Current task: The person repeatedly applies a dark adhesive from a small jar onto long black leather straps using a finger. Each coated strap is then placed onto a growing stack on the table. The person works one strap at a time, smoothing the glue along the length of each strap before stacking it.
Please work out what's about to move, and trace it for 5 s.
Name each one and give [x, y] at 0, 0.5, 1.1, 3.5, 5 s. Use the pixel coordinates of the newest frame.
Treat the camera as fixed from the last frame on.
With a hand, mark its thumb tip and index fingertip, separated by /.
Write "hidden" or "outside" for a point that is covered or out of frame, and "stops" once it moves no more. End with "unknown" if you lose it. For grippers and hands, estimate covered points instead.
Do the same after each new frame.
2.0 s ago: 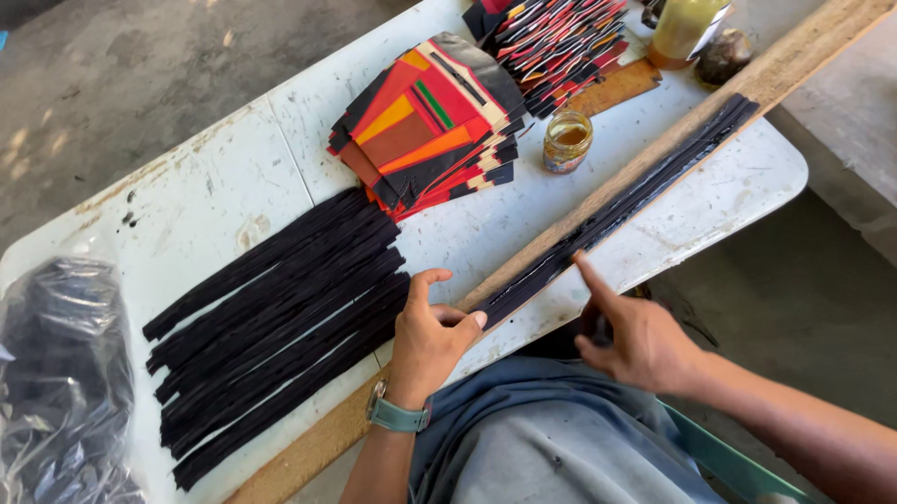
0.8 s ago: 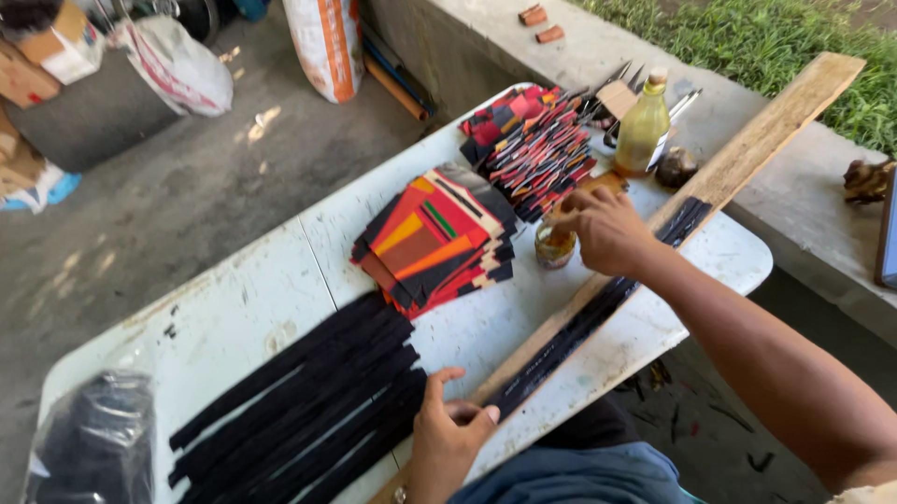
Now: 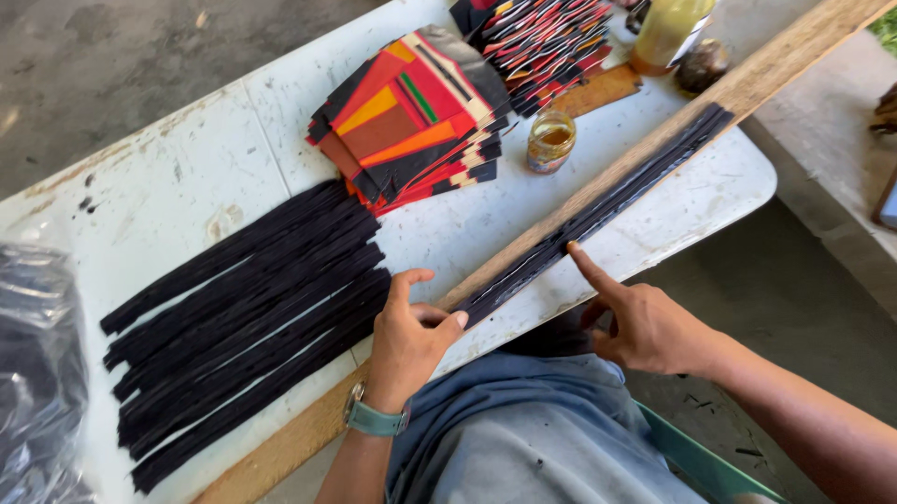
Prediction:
long black strap: [598, 213] [598, 208] [599, 208] [388, 174] hidden
left hand: [460, 316]/[429, 274] [463, 312]/[430, 269] [463, 314]/[431, 269] [150, 307]/[88, 271] [289, 351]/[254, 322]
right hand: [598, 338]/[572, 232] [546, 364]/[499, 300] [587, 325]/[550, 263] unknown

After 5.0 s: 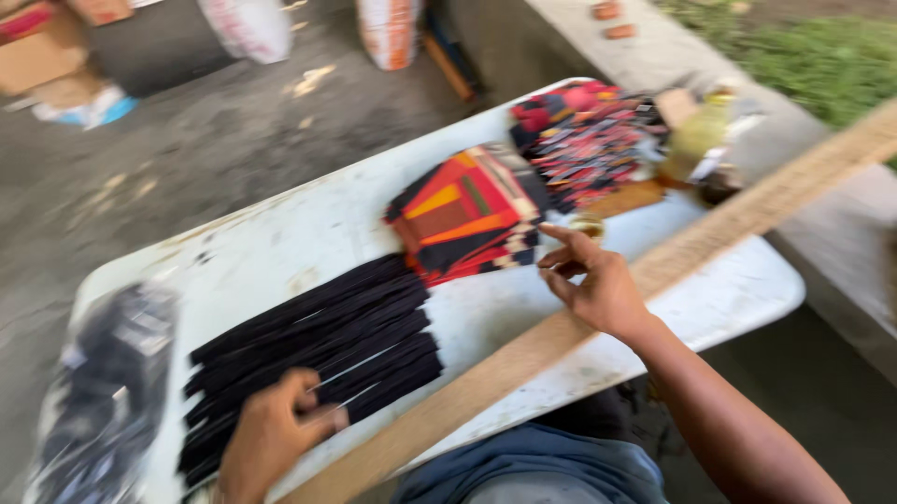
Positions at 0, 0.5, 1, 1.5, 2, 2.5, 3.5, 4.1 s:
long wooden plank: [596, 311] [600, 305] [615, 309] [609, 264] [405, 218] [325, 258] [451, 185] [523, 22]
right hand: [545, 277]/[544, 225] [715, 210]/[831, 178] [761, 231]/[817, 238] [846, 169]/[874, 148] [461, 96]/[476, 50] [392, 118]/[430, 96] [285, 16]/outside outside

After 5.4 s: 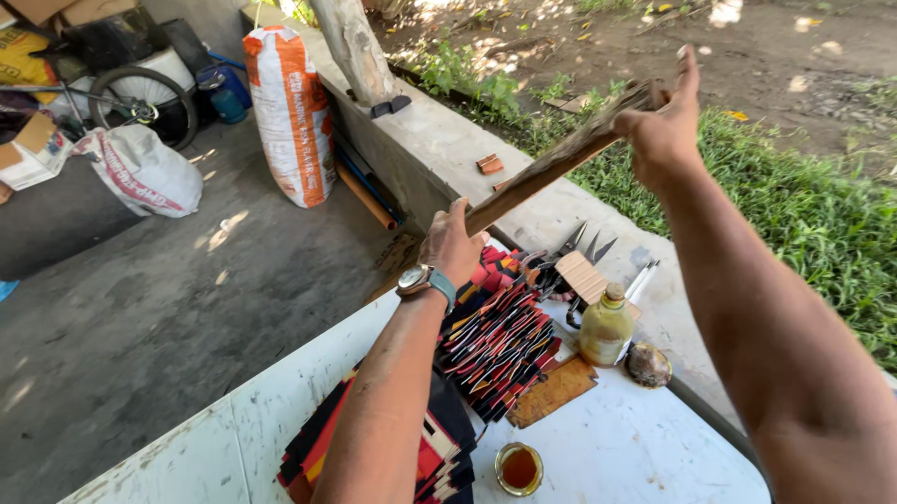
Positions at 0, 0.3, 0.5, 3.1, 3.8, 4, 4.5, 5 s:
long wooden plank: [512, 193] [510, 205] [514, 200] [495, 215] stops
small glass glue jar: [519, 469] [519, 469] [519, 469] [584, 416] [620, 443] [582, 475] outside outside
round brown lumpy stone: [648, 364] [648, 364] [648, 364] [648, 364] [648, 364] [648, 364] [648, 364] [617, 408]
left hand: [494, 227]/[466, 185] [483, 238]/[455, 195] [488, 246]/[459, 201] outside outside outside outside [573, 347]/[532, 279]
right hand: [609, 105]/[703, 6] [629, 96]/[729, 42] [656, 82]/[765, 48] [579, 424]/[617, 347] [630, 449]/[660, 352] [601, 480]/[613, 380] [629, 398]/[706, 326] [614, 426]/[662, 334]

